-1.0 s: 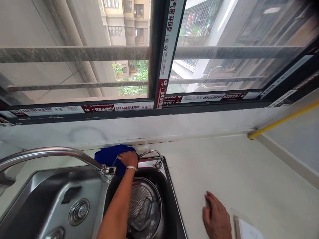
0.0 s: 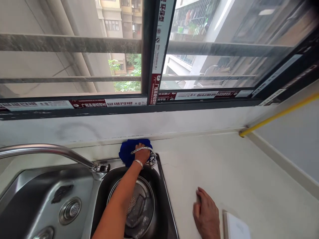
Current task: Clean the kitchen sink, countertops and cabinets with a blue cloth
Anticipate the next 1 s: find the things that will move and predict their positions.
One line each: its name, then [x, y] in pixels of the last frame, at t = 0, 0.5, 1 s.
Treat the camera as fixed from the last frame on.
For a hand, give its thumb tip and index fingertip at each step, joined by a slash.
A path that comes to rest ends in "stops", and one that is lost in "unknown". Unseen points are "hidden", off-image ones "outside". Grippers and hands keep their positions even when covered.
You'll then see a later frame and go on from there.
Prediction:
blue cleaning cloth: [135, 150] [148, 145] [137, 148]
left hand: [148, 151]/[148, 151] [159, 147]/[158, 149] [152, 149]/[149, 147]

